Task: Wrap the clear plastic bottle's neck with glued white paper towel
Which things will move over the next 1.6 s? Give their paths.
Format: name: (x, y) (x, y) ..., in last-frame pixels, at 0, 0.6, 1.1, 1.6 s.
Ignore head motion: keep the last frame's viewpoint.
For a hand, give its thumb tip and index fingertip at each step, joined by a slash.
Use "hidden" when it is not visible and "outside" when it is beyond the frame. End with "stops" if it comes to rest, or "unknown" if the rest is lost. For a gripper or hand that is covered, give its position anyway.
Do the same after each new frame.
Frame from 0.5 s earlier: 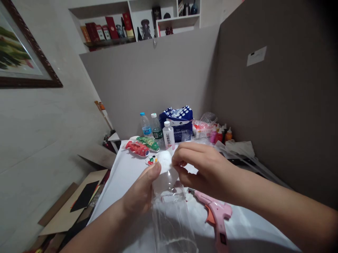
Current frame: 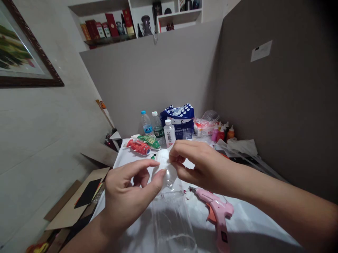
clear plastic bottle: (172, 209) (166, 218) (172, 212) (164, 211)
white paper towel: (163, 158) (158, 160) (166, 163) (159, 165)
left hand: (159, 171)/(157, 163) (155, 171)/(150, 183) (159, 170)/(155, 179) (151, 172)/(144, 181)
right hand: (178, 164)/(175, 168) (168, 167)/(166, 171) (181, 164)/(179, 170) unknown

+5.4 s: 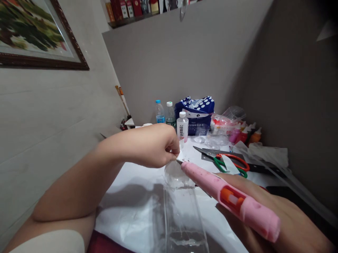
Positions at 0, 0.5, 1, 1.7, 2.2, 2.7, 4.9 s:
clear plastic bottle: (182, 207) (179, 207) (176, 204) (183, 207) (197, 201) (186, 200) (184, 208)
white paper towel: (180, 153) (177, 154) (175, 154) (182, 156) (192, 152) (183, 151) (184, 158)
left hand: (172, 157)/(169, 165) (169, 156)/(166, 164) (163, 155)/(157, 163) (169, 161)/(161, 169) (177, 161)/(175, 161) (190, 195)/(198, 188) (189, 198)/(182, 195)

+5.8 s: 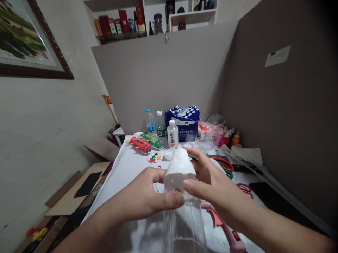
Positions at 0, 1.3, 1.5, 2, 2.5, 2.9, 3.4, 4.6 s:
clear plastic bottle: (183, 214) (190, 209) (189, 209) (188, 210) (188, 207) (188, 207) (185, 208) (182, 206)
pink hot glue gun: (219, 218) (219, 218) (219, 218) (219, 218) (219, 218) (219, 218) (219, 218) (219, 206)
left hand: (186, 195)/(183, 194) (173, 180)/(179, 174) (171, 177)/(177, 177) (171, 172)/(172, 176) (179, 166)/(181, 177) (181, 165)/(192, 169) (184, 170)/(192, 167) (178, 167)/(188, 175)
right hand: (184, 179)/(184, 150) (185, 175)/(177, 167) (184, 174)/(176, 166) (183, 178)/(175, 172) (190, 178)/(178, 166) (191, 177)/(178, 168) (198, 179)/(195, 184) (218, 220)/(239, 241)

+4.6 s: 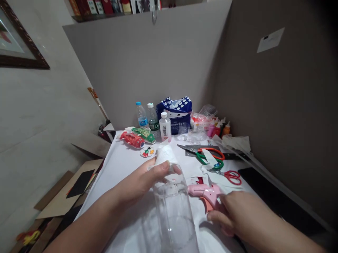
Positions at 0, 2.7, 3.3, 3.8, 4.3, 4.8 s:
clear plastic bottle: (173, 202) (171, 204) (171, 204) (173, 208) (174, 210) (178, 209)
white paper towel: (165, 156) (163, 156) (163, 157) (163, 162) (163, 163) (168, 166)
pink hot glue gun: (210, 195) hidden hidden (219, 194) (221, 212) (221, 212)
left hand: (168, 161)/(179, 169) (160, 160)/(177, 166) (161, 159)/(182, 179) (163, 184)/(185, 184) (172, 225)/(188, 199) (179, 212)/(196, 188)

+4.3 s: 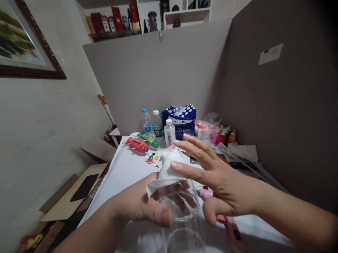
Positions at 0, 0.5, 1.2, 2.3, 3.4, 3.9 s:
clear plastic bottle: (181, 213) (184, 214) (185, 216) (188, 211) (176, 217) (173, 215)
white paper towel: (170, 169) (175, 172) (175, 173) (183, 164) (171, 166) (169, 167)
left hand: (180, 225)/(193, 204) (185, 215)/(201, 194) (187, 209)/(199, 200) (165, 178)/(171, 173) (166, 158)/(182, 167) (167, 161)/(182, 167)
right hand: (202, 229)/(170, 168) (226, 207)/(189, 159) (214, 234)/(184, 172) (181, 170)/(172, 164) (187, 178)/(181, 180) (180, 169)/(178, 175)

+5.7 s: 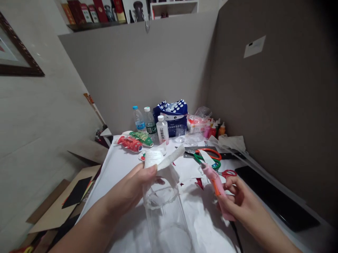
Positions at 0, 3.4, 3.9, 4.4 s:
clear plastic bottle: (165, 206) (160, 208) (162, 214) (154, 216)
white paper towel: (158, 159) (156, 161) (160, 168) (153, 167)
pink hot glue gun: (218, 187) hidden (215, 200) (215, 200)
left hand: (157, 163)/(174, 170) (155, 163)/(176, 172) (160, 176)/(180, 177) (155, 200)/(192, 180)

